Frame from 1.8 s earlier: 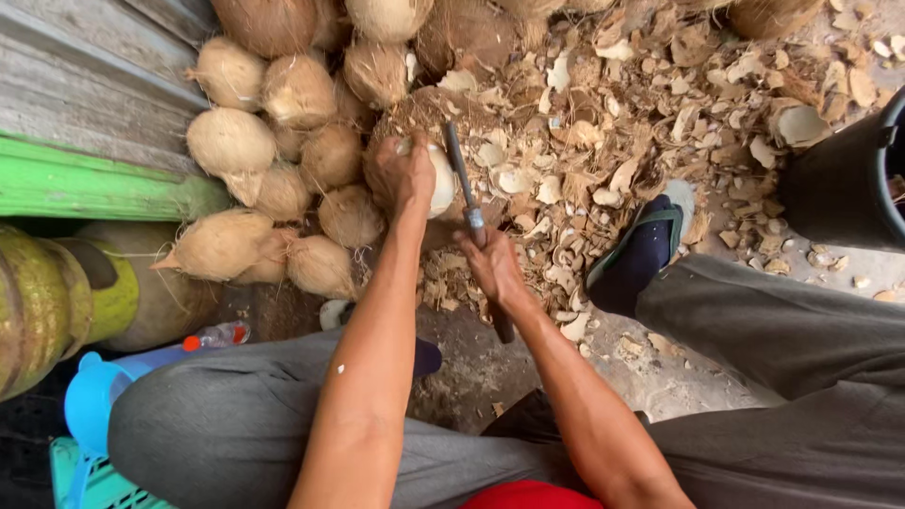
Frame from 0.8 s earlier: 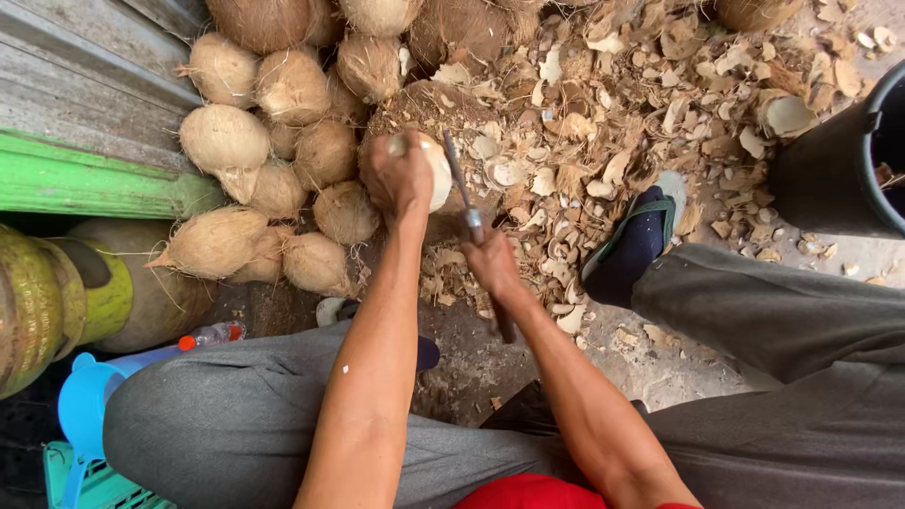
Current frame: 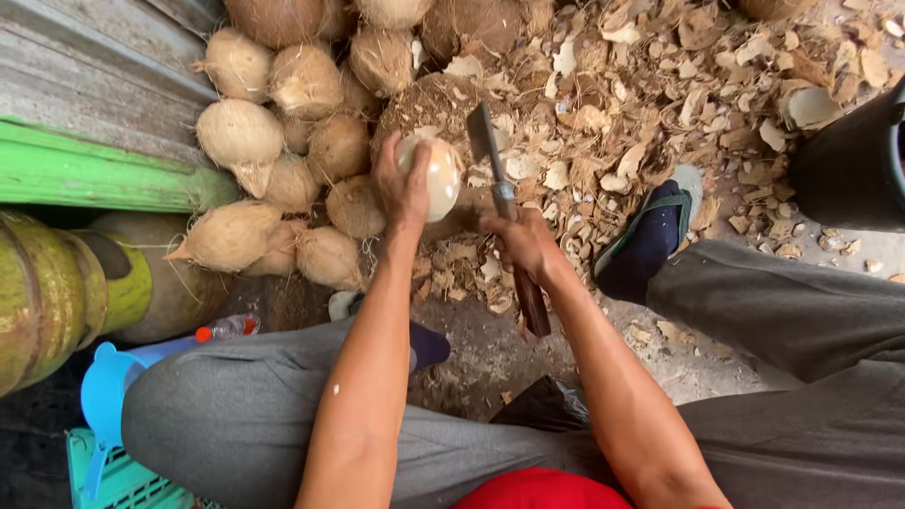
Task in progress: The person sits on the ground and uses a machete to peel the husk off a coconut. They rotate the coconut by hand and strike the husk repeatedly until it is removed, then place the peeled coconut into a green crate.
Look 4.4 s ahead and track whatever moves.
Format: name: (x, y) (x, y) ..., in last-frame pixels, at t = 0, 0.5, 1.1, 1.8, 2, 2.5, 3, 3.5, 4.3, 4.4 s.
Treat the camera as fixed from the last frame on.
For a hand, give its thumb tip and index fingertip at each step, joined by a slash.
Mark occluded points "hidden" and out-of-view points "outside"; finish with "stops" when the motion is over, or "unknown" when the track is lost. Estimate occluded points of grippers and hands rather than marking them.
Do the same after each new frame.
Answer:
machete with wooden handle: (503, 195) (491, 218) (490, 225) (472, 230) (472, 229) (470, 224) (480, 222) (478, 224) (477, 246) (479, 250)
pale partly shelled coconut: (426, 177) (417, 197) (420, 198) (418, 200) (415, 205) (416, 202) (420, 208) (411, 202) stops
left hand: (424, 142)/(396, 132) (430, 172)/(400, 153) (413, 166)/(406, 156) (416, 172)/(400, 161) (408, 181)/(393, 167) (413, 177)/(396, 164) (407, 178)/(389, 162) (408, 178)/(376, 165) (391, 152)/(395, 171) (388, 153)/(399, 167)
right hand: (487, 227)/(485, 238) (473, 245)/(476, 252) (477, 248)/(480, 260) (463, 243)/(471, 263) (460, 245)/(477, 267) (456, 235)/(468, 253) (463, 245)/(467, 254) (466, 244)/(475, 256) (464, 260)/(480, 276) (463, 261)/(477, 275)

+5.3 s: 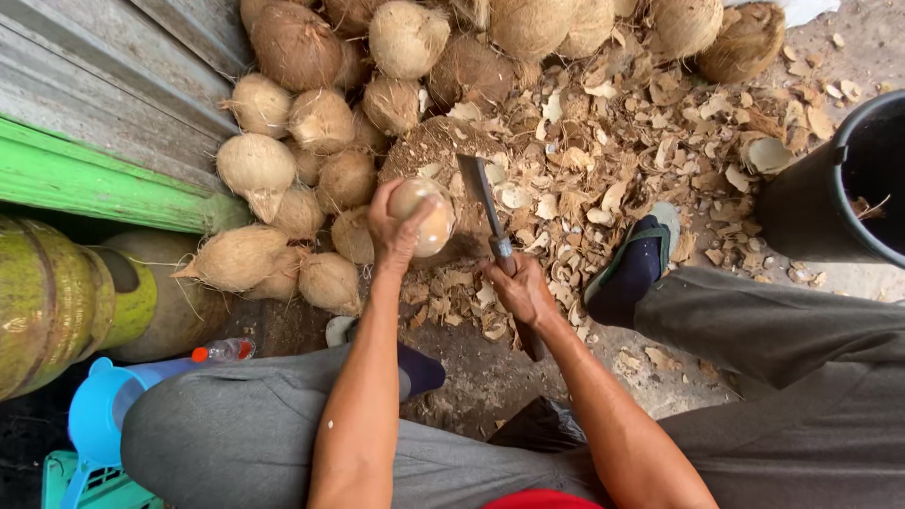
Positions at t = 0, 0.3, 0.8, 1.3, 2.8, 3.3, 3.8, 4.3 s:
machete with wooden handle: (501, 247) (499, 239) (493, 231) (479, 239) (511, 218) (488, 229) (486, 230) (500, 235)
left hand: (435, 208)/(412, 190) (418, 174)/(415, 177) (412, 167)/(413, 180) (410, 169)/(415, 186) (430, 174)/(398, 168) (408, 179)/(415, 163) (417, 180)/(415, 179) (423, 182)/(404, 171)
right hand: (485, 267)/(496, 280) (483, 261)/(489, 265) (486, 251)/(488, 265) (473, 249)/(478, 268) (492, 241)/(493, 253) (470, 234)/(476, 252) (473, 242)/(477, 254) (480, 247)/(489, 268)

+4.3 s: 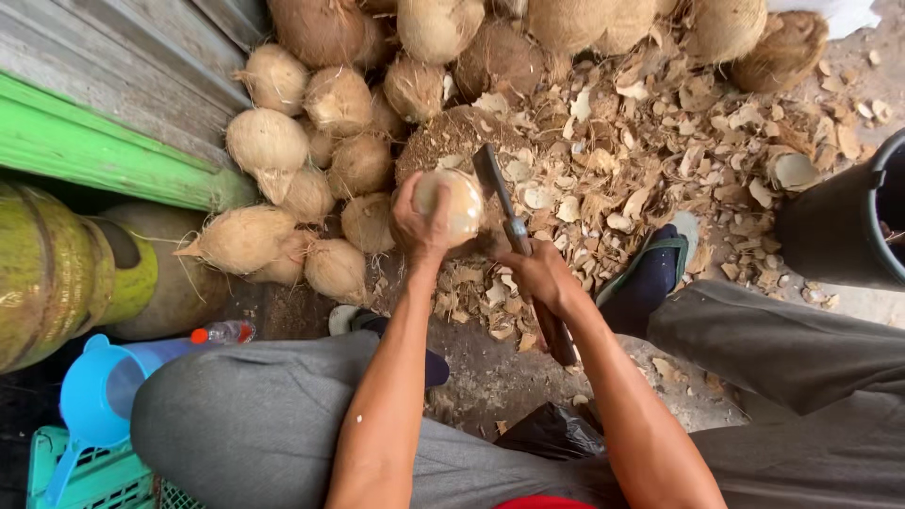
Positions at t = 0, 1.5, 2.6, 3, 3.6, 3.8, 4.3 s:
machete with wooden handle: (516, 233) (498, 245) (513, 234) (501, 231) (536, 220) (534, 225) (503, 234)
left hand: (443, 173)/(422, 161) (407, 170)/(414, 166) (417, 163)/(421, 157) (415, 163)/(428, 176) (450, 177)/(422, 152) (460, 185)/(440, 154) (451, 165)/(429, 163)
right hand: (495, 244)/(502, 265) (481, 261)/(495, 277) (496, 244)/(512, 265) (494, 242)/(502, 257) (515, 232)/(524, 249) (511, 233)/(519, 251) (485, 251)/(500, 271)

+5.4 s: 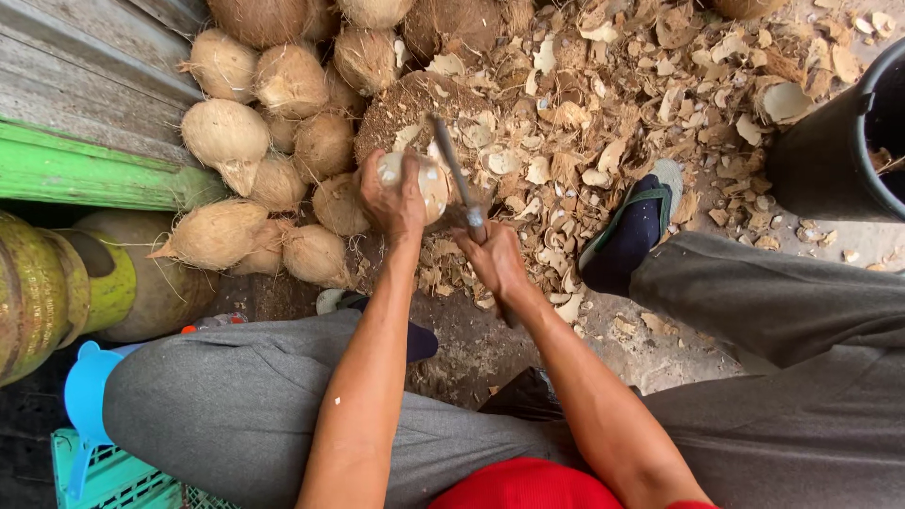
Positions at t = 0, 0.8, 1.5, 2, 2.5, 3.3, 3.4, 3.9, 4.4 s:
machete with wooden handle: (474, 216) (458, 215) (469, 223) (481, 215) (475, 218) (457, 229) (456, 232) (466, 235) (516, 209)
pale partly shelled coconut: (412, 188) (410, 188) (407, 182) (406, 184) (386, 202) (392, 200) (390, 196) (391, 203) (192, 215)
left hand: (409, 153)/(387, 151) (391, 163)/(378, 169) (388, 145)/(380, 146) (389, 148)/(369, 144) (348, 174)/(363, 170) (365, 174)/(367, 173) (365, 172)/(367, 175) (360, 172)/(373, 173) (72, 261)/(83, 199)
right hand: (460, 227)/(474, 253) (458, 233)/(470, 249) (467, 238)/(476, 257) (467, 227)/(473, 237) (460, 242)/(482, 258) (448, 243)/(459, 258) (448, 248)/(462, 264) (452, 249)/(461, 262) (500, 229)/(516, 242)

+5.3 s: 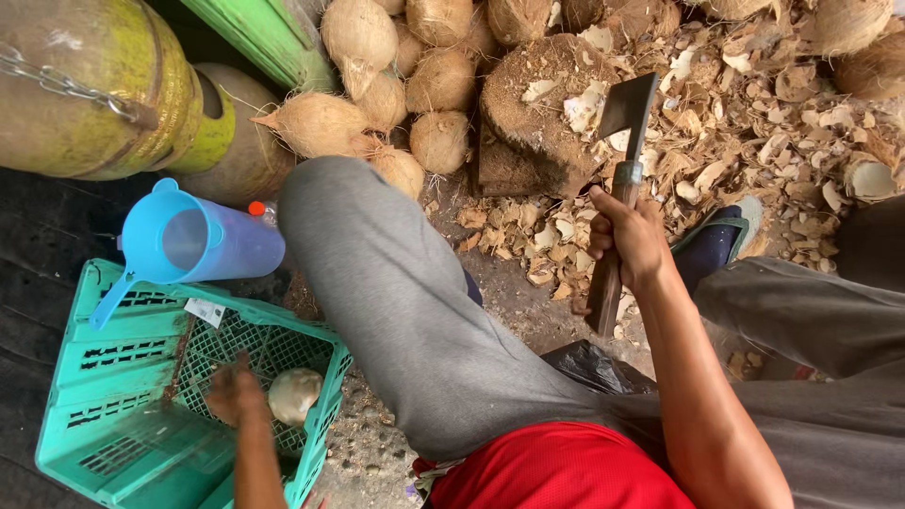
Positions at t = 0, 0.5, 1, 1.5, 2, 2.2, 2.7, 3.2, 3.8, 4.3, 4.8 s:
machete with wooden handle: (626, 178) (600, 197) (653, 205) (687, 221) (648, 137) (705, 158) (729, 96) (713, 93) (632, 140) (678, 120) (714, 81)
light tan coconut with pointed husk tuft: (359, 35) (359, 35) outside outside outside (451, 3) (586, 79) (574, 80) (572, 77) (569, 84) (577, 78)
left hand: (235, 341)/(234, 340) outside (445, 10)/outside (486, 15)/outside (490, 17)/outside (511, 12)/outside (603, 122)/(637, 31) (613, 25)/(601, 19) (622, 22)/(598, 5) (634, 43)/(590, 2) (618, 25)/(555, 24)
right hand: (598, 194)/(612, 208) (570, 210)/(585, 230) (618, 214)/(623, 231) (654, 227)/(661, 249) (637, 152)/(630, 177) (695, 169)/(693, 182) (705, 109)/(702, 123) (687, 95)/(682, 118) (613, 148)/(621, 167) (660, 135)/(661, 153) (687, 99)/(689, 120)

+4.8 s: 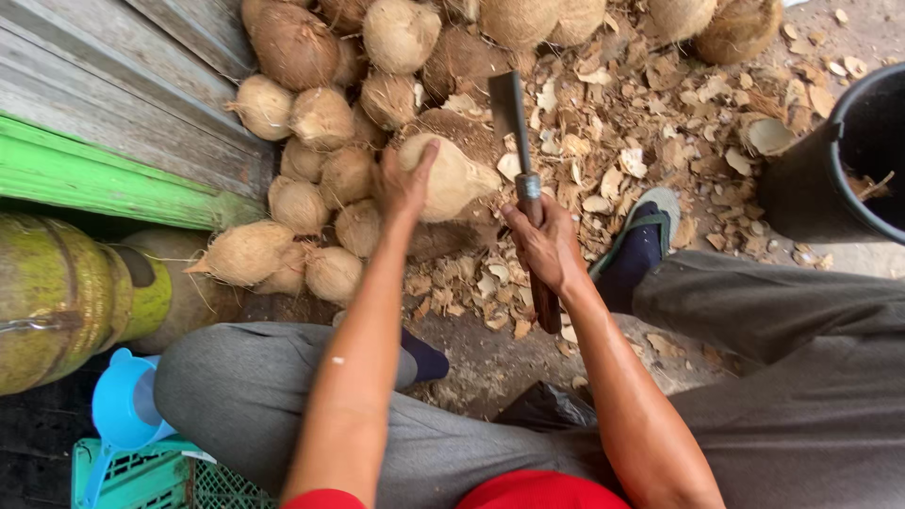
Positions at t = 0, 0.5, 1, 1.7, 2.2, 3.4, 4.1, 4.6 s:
machete with wooden handle: (527, 189) (549, 184) (526, 201) (505, 218) (531, 192) (493, 237) (530, 189) (539, 185)
light tan coconut with pointed husk tuft: (437, 177) (432, 180) (429, 189) (435, 161) (441, 162) (418, 181) stops
left hand: (434, 147)/(388, 150) (430, 142)/(383, 153) (437, 154)/(391, 162) (456, 126)/(415, 130) (452, 147)/(408, 131) (407, 147)/(387, 161) (412, 162)/(391, 147) (427, 163)/(391, 145)
right hand: (508, 215)/(521, 228) (518, 208)/(514, 219) (495, 219)/(496, 237) (495, 230)/(511, 246) (512, 220)/(511, 237) (480, 267)/(490, 272) (502, 213)/(514, 236) (501, 204)/(513, 219)

